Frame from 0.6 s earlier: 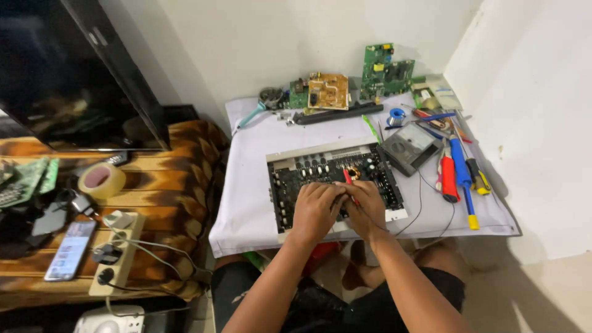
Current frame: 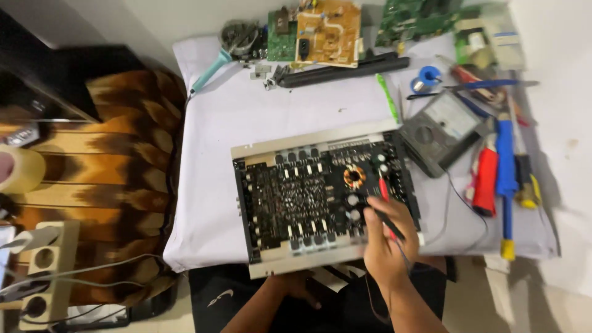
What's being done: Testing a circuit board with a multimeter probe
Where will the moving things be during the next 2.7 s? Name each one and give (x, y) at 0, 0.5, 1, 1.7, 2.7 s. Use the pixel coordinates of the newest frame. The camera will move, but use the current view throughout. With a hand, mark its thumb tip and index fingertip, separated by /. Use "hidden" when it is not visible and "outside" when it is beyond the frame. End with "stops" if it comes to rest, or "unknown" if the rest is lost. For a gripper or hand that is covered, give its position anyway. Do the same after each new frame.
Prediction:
red multimeter probe: (386, 199) (376, 186) (422, 219) (358, 218) (342, 214)
black multimeter probe: (387, 222) (373, 206) (414, 221) (335, 248) (251, 186)
left hand: (316, 303)/(312, 269) (357, 215)/(360, 198) (322, 295)/(318, 277) (348, 259)/(348, 218) (263, 182)/(264, 174)
right hand: (372, 211)/(372, 202) (362, 199)/(361, 188) (405, 221)/(403, 210) (353, 244)/(343, 220) (340, 214)/(337, 207)

